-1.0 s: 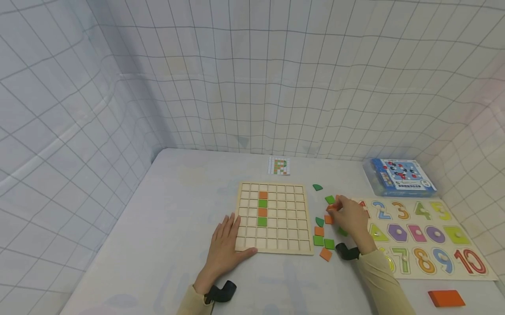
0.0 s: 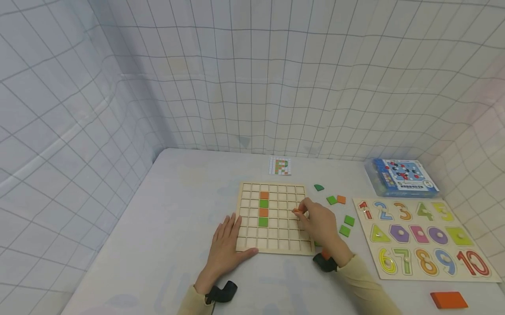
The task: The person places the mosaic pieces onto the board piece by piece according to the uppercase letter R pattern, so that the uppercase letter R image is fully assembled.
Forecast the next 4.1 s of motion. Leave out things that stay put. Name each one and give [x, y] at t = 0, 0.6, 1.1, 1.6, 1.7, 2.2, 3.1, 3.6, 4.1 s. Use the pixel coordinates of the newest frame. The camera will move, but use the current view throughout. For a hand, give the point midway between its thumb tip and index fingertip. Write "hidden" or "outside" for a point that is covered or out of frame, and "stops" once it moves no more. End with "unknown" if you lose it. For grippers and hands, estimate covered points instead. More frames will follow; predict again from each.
orange square tile: [297, 211] [273, 224] [264, 230] stops
right hand: [289, 213] [264, 225] [255, 232] [254, 233] [254, 232] [255, 231] [255, 233] [257, 233] [281, 205]

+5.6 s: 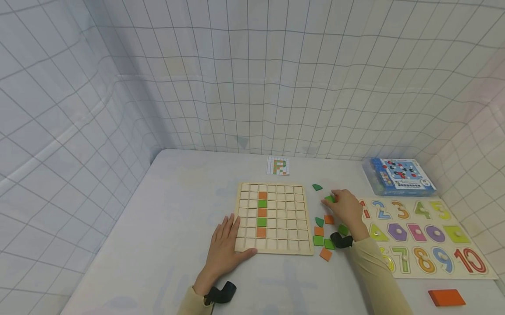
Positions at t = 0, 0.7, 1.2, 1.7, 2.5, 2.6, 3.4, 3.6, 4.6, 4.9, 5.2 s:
green square tile: [330, 199] [329, 199] [326, 202] [325, 202] [288, 216] [281, 221] [261, 239] [260, 240] stops
right hand: [319, 197] [317, 200] [317, 202] [316, 204] [281, 219] [275, 222] [253, 238] [252, 239] [253, 242] stops

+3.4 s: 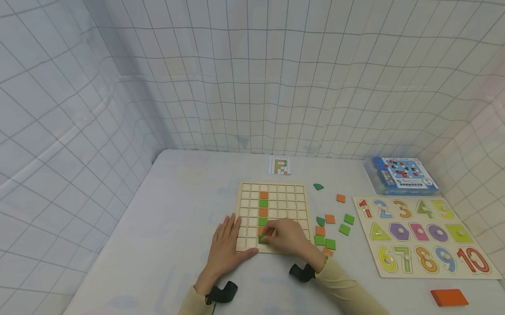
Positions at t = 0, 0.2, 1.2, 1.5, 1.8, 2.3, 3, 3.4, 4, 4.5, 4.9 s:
right hand: [254, 238] [253, 238] [254, 242] [255, 242] [256, 244] [258, 245] [282, 221] [310, 208] [336, 205] [339, 213] [339, 217]

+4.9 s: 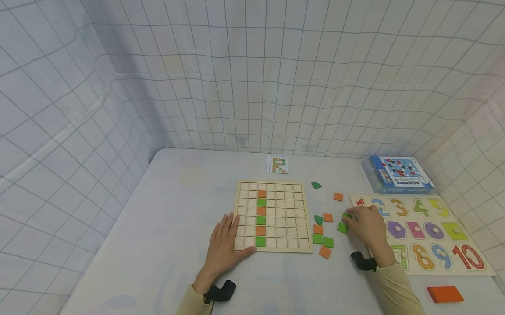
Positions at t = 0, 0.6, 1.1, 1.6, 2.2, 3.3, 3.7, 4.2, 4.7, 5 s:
green square tile: [346, 216] [346, 216] [345, 216] [332, 210] [288, 194] [271, 194] stops
right hand: [337, 215] [336, 218] [335, 217] [324, 210] [282, 196] [263, 193] [264, 195] [265, 194] [267, 191] [278, 184]

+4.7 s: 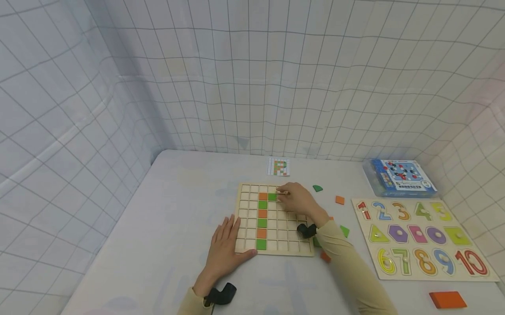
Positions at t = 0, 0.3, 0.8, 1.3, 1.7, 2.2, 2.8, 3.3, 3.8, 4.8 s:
orange square tile: [340, 200] [340, 200] [340, 200] [340, 200] [340, 200] [340, 200] [339, 200] [338, 202] [336, 200] [291, 194]
right hand: [269, 194] [280, 186] [309, 178] [327, 185] [329, 193] [330, 199] [330, 201] [330, 202] [325, 199] [282, 195]

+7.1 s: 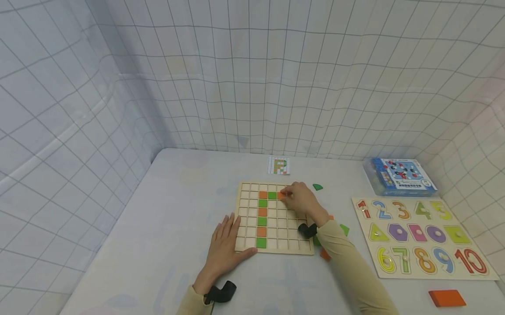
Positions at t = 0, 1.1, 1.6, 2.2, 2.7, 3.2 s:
right hand: [273, 196] [295, 179] [303, 182] [306, 187] [307, 189] [309, 190]

